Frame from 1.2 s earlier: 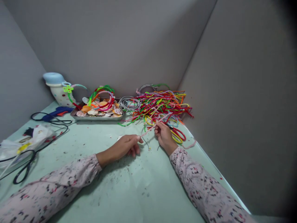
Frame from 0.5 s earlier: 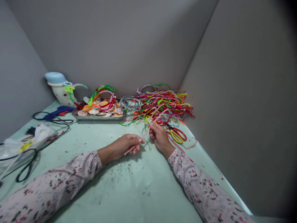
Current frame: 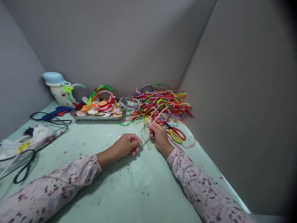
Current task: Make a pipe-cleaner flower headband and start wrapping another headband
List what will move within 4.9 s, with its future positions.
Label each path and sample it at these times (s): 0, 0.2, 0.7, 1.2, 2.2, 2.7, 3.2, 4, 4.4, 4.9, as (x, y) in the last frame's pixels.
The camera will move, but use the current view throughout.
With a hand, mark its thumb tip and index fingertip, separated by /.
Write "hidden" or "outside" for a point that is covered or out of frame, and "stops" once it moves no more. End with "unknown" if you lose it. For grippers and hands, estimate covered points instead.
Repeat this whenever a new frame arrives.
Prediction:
pale pink twisted pipe cleaner: (146, 133) (146, 133) (146, 133) (146, 133) (142, 137) (139, 141) (140, 142) (138, 140) (139, 140) (139, 145)
left hand: (143, 142)/(141, 145) (140, 141)/(139, 145) (141, 136)/(144, 142) (144, 142)/(143, 145) (143, 140)/(140, 144) (143, 139)/(141, 143) (143, 141)/(140, 144) (141, 140)/(139, 143) (142, 140)/(139, 144) (144, 142)/(144, 147)
right hand: (149, 124)/(151, 130) (149, 124)/(151, 130) (150, 124)/(151, 129) (150, 124)/(151, 129) (146, 127)/(144, 130) (147, 126)/(144, 128) (148, 125)/(149, 130) (150, 125)/(149, 125) (151, 124)/(152, 127) (150, 126)/(150, 128)

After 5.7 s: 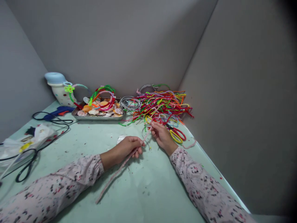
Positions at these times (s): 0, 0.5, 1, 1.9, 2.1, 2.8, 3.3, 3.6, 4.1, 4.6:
pale pink twisted pipe cleaner: (132, 154) (130, 156) (129, 156) (129, 157) (129, 158) (125, 157) (123, 157) (123, 157) (143, 137) (119, 166)

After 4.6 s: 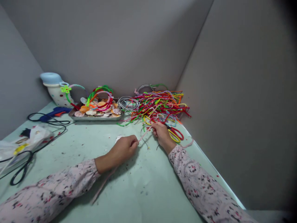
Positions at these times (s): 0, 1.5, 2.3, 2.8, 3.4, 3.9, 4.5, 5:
pale pink twisted pipe cleaner: (117, 167) (120, 166) (123, 157) (122, 158) (118, 158) (118, 158) (141, 136) (119, 158)
left hand: (138, 143)/(138, 147) (139, 143)/(138, 147) (140, 142)/(141, 146) (138, 141)/(138, 144) (138, 139)/(139, 143) (138, 140)/(140, 143) (137, 141)/(137, 145) (137, 139)/(139, 141)

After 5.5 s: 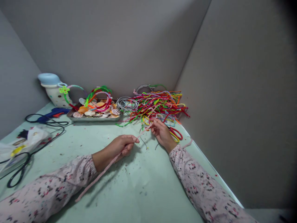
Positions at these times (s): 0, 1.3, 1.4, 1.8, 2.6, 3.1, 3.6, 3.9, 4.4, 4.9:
pale pink twisted pipe cleaner: (118, 156) (123, 155) (122, 156) (123, 156) (124, 157) (125, 158) (124, 159) (124, 159) (123, 158) (127, 154)
right hand: (154, 122)/(152, 120) (150, 123)/(149, 127) (150, 123)/(148, 126) (149, 124)/(147, 128) (150, 123)/(147, 127) (148, 125)/(148, 129) (148, 127)/(148, 130) (148, 128)/(148, 130) (149, 124)/(146, 127) (148, 125)/(147, 129)

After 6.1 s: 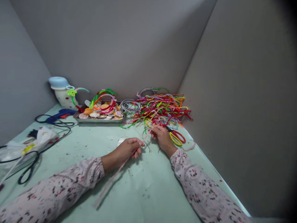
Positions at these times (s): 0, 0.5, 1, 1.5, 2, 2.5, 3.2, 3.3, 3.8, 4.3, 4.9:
pale pink twisted pipe cleaner: (131, 155) (137, 149) (140, 146) (141, 147) (140, 143) (143, 141) (145, 139) (145, 139) (147, 136) (150, 134) (155, 131)
right hand: (152, 127)/(151, 132) (155, 125)/(154, 129) (155, 125)/(155, 129) (158, 124)/(157, 128) (144, 134)/(144, 138) (148, 130)/(147, 134) (152, 126)/(152, 131) (152, 126)/(152, 131) (154, 125)/(153, 129) (158, 123)/(157, 128) (164, 122)/(164, 125)

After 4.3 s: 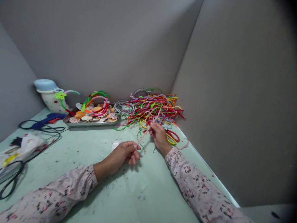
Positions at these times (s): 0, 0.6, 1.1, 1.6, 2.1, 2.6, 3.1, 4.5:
pale pink twisted pipe cleaner: (144, 135) (149, 132) (148, 129) (152, 124) (154, 126) (151, 125) (157, 122) (155, 120)
right hand: (152, 123)/(151, 128) (158, 122)/(158, 125) (156, 121)/(153, 124) (150, 125)/(148, 127) (154, 123)/(152, 125) (148, 127)/(145, 129) (138, 135)/(139, 140) (136, 142)/(136, 143)

